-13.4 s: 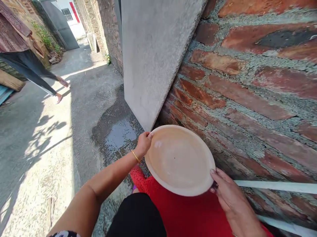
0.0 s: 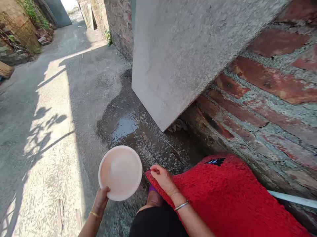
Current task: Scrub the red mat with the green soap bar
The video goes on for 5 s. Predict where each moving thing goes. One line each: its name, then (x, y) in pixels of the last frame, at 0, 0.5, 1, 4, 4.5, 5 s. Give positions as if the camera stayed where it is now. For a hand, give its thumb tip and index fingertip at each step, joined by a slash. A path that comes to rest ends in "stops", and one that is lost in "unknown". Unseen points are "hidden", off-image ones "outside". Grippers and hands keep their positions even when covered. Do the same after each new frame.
pale pink plastic basin: hidden (134, 167) (240, 201) outside outside outside
red mat: (228, 201) outside outside stops
right hand: (151, 171)/(149, 170) (171, 170)/(168, 163) outside/(302, 229) unknown

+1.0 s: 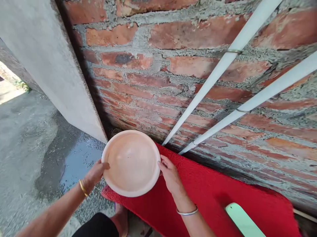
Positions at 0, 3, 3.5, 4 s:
pale pink plastic basin: (131, 163) (151, 163) (151, 161) (157, 165)
light green soap-shaped scrub brush: (244, 221) (244, 221) (244, 221) (237, 218)
left hand: (109, 168)/(114, 159) (151, 192)/(160, 184) (159, 177)/(158, 172) (180, 178)/(180, 184)
right hand: (156, 161)/(154, 156) outside outside outside/(245, 230)

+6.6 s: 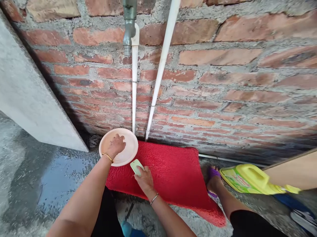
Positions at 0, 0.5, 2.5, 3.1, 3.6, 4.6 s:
light green soap-shaped scrub brush: (137, 168) (186, 180) (181, 197) (174, 176) (133, 172) (145, 166)
left hand: (124, 142)/(124, 139) (123, 143)/(123, 140) (119, 145)/(120, 142) (114, 145)/(116, 142) (118, 149)/(120, 147) (120, 151)/(124, 148)
right hand: (137, 175)/(137, 167) (182, 186)/(186, 180) (181, 205)/(179, 193) (173, 182)/(174, 175) (137, 180)/(135, 172) (148, 175)/(147, 167)

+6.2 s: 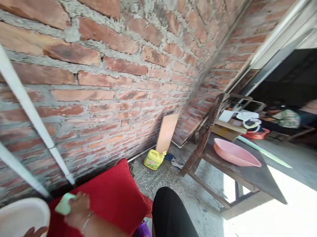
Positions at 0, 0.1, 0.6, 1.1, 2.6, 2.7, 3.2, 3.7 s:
light green soap-shaped scrub brush: (65, 204) (69, 203) (96, 194) (120, 186) (122, 166) (128, 165) (63, 208) (130, 172)

